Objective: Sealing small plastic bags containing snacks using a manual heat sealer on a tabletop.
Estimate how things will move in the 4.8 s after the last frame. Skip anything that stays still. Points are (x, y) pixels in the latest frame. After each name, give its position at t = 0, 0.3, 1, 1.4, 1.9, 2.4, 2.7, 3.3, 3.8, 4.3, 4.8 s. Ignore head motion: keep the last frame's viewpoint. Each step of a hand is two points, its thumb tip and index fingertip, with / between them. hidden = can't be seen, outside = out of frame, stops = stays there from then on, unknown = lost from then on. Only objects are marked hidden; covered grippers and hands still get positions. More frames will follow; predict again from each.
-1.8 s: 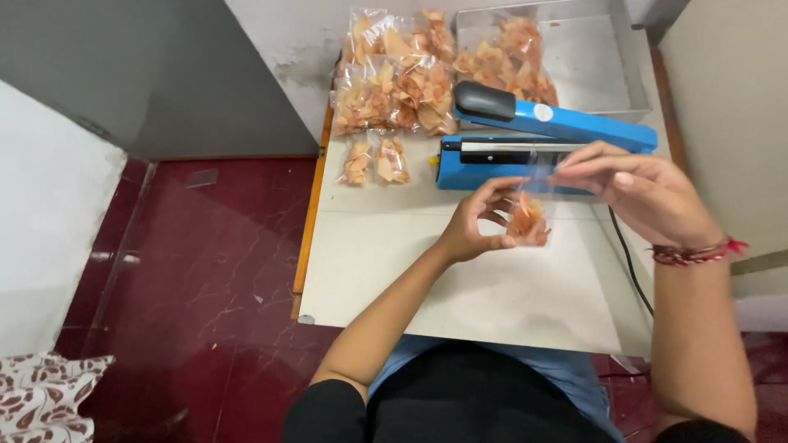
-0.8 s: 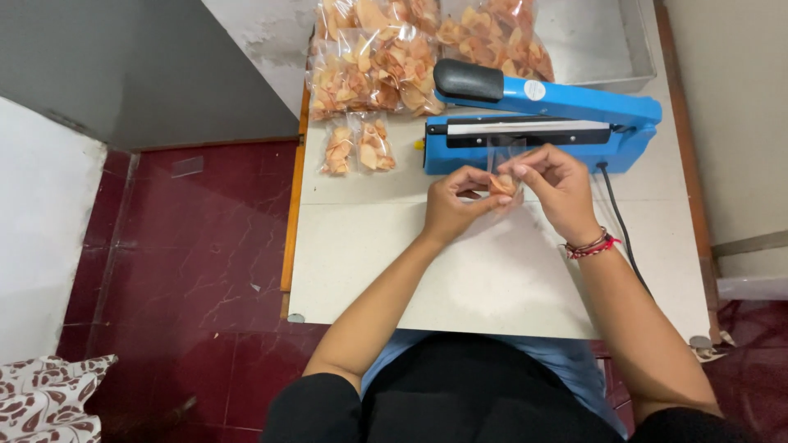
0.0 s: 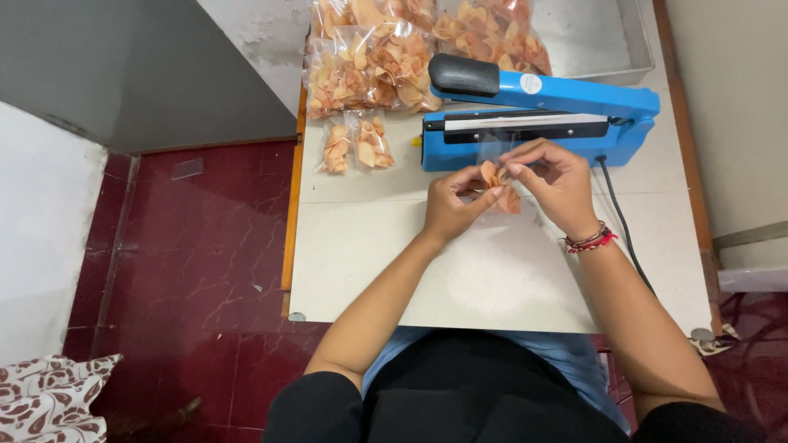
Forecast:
small clear bag of orange chips: (499, 185) (497, 175) (494, 182) (493, 187) (495, 188) (503, 193) (499, 192) (516, 188) (511, 172) stops
left hand: (505, 191)/(495, 174) (502, 188)/(495, 167) (503, 186)/(489, 164) (488, 166)/(486, 148) (485, 163)/(491, 149) (478, 162)/(489, 156) (479, 160)/(492, 161) (511, 193)/(508, 183) (509, 176)/(510, 185) (507, 174)/(502, 185) (509, 173)/(499, 189)
right hand: (505, 164)/(509, 162) (504, 167)/(508, 161) (509, 162)/(512, 165) (505, 165)/(503, 158) (509, 160)/(509, 162) (517, 156)/(517, 160) (519, 154)/(520, 161) (533, 151)/(533, 155) (618, 79)/(611, 93) (532, 62)/(524, 69) (518, 79)/(533, 82)

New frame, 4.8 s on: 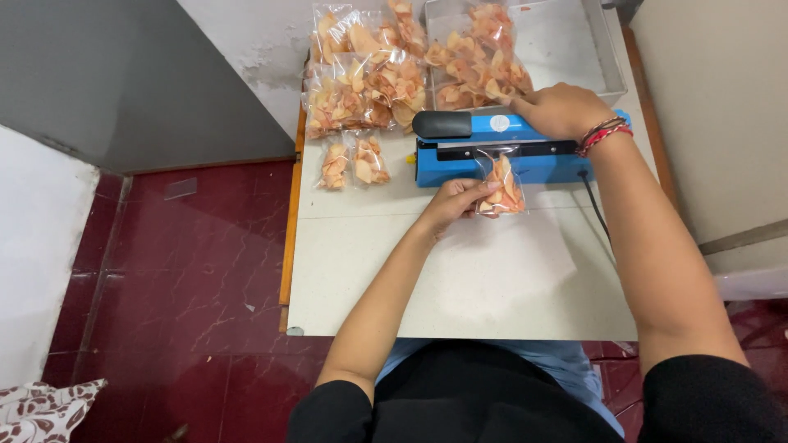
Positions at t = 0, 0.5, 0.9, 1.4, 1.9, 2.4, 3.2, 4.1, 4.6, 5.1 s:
left hand: (498, 185)/(490, 199) (499, 187)/(498, 197) (498, 189)/(494, 194) (501, 193)/(501, 200) (501, 188)/(495, 202) (500, 187)/(506, 193) (477, 172)/(486, 193) (489, 184)/(486, 208) (496, 193)/(494, 209) (493, 197)/(504, 196)
right hand: (504, 98)/(518, 101) (503, 97)/(541, 131) (503, 105)/(534, 126) (509, 86)/(537, 127) (504, 99)/(544, 135) (515, 104)/(553, 133) (511, 112)/(531, 131) (512, 105)/(530, 131) (510, 109)/(527, 133) (510, 107)/(548, 134)

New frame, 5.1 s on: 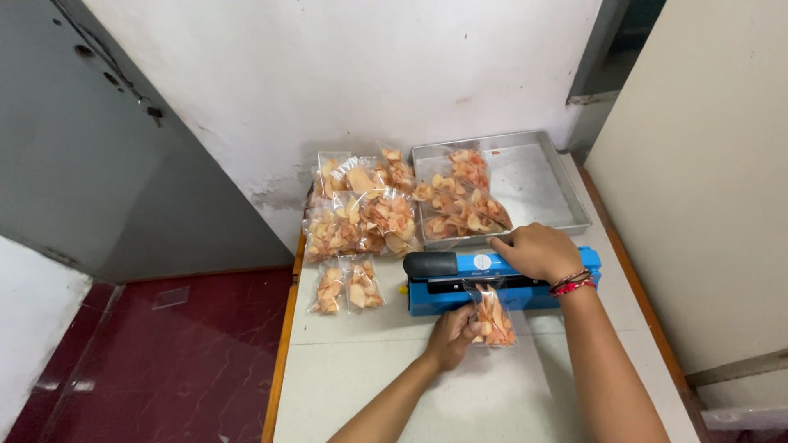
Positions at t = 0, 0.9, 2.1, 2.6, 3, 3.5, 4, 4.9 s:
left hand: (483, 322)/(493, 318) (486, 328)/(497, 318) (502, 340)/(491, 332) (492, 324)/(489, 329) (491, 320)/(489, 328) (500, 325)/(493, 318) (485, 314)/(491, 311) (496, 325)/(495, 312)
right hand: (490, 239)/(526, 264) (489, 238)/(521, 269) (490, 241)/(507, 259) (491, 238)/(509, 252) (491, 231)/(505, 245) (493, 240)/(508, 250) stops

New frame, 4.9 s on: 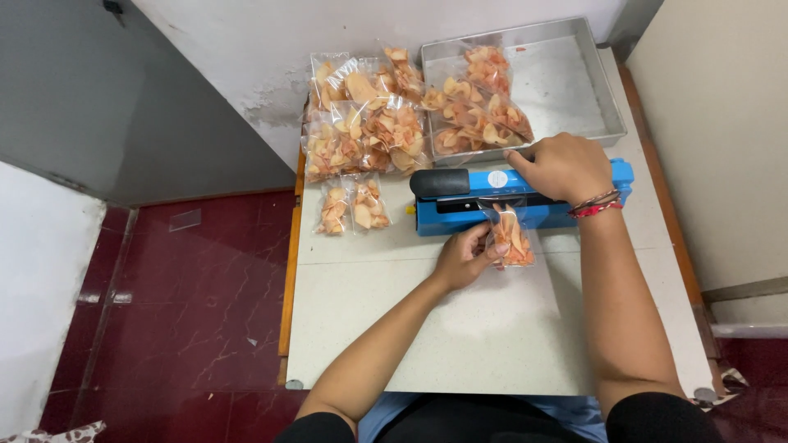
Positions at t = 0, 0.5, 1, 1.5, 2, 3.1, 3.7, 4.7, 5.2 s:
right hand: (508, 153)/(527, 170) (508, 153)/(527, 170) (511, 154)/(530, 168) (508, 153)/(525, 162) (508, 152)/(527, 164) (509, 151)/(528, 165) (508, 141)/(522, 158) (499, 167)/(489, 170) (496, 167)/(491, 174)

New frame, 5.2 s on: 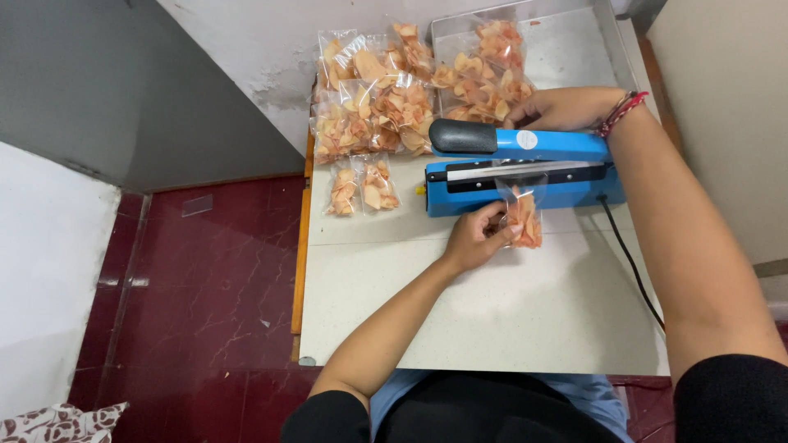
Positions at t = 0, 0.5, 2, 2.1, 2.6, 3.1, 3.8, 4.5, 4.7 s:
left hand: (520, 229)/(517, 215) (518, 248)/(521, 225) (528, 249)/(513, 232) (527, 249)/(512, 230) (524, 244)/(511, 221) (522, 242)/(508, 225) (517, 237)/(503, 224) (517, 223)/(509, 220) (515, 217)/(514, 215)
right hand: (510, 144)/(504, 152) (560, 186)/(543, 180) (521, 198)/(517, 206) (518, 201)/(512, 199) (537, 194)/(527, 195) (545, 187)/(532, 191) (538, 183)/(526, 183) (538, 175)/(536, 187) (543, 130)/(545, 130)

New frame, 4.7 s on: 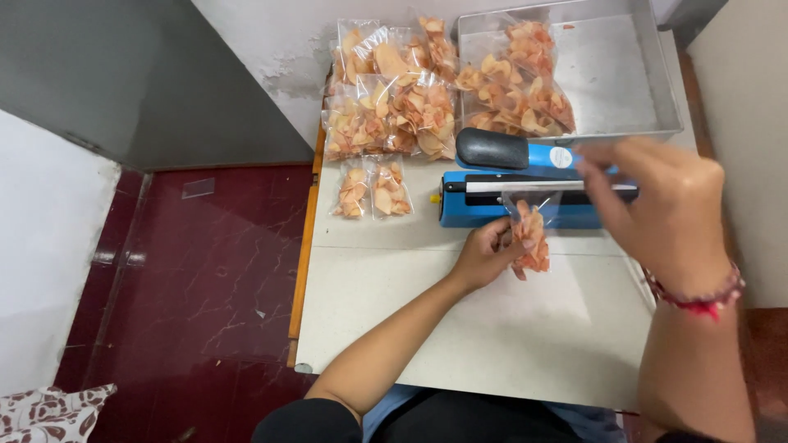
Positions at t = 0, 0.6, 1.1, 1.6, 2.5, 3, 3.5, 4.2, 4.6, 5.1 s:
left hand: (533, 241)/(532, 238) (526, 235)/(529, 238) (526, 234)/(534, 230) (526, 235)/(530, 233) (525, 236)/(533, 233) (515, 229)/(534, 227) (530, 229)/(542, 242) stops
right hand: (580, 159)/(582, 159) (577, 141)/(599, 178) (561, 150)/(580, 183) (562, 149)/(579, 180) (554, 156)/(546, 158) stops

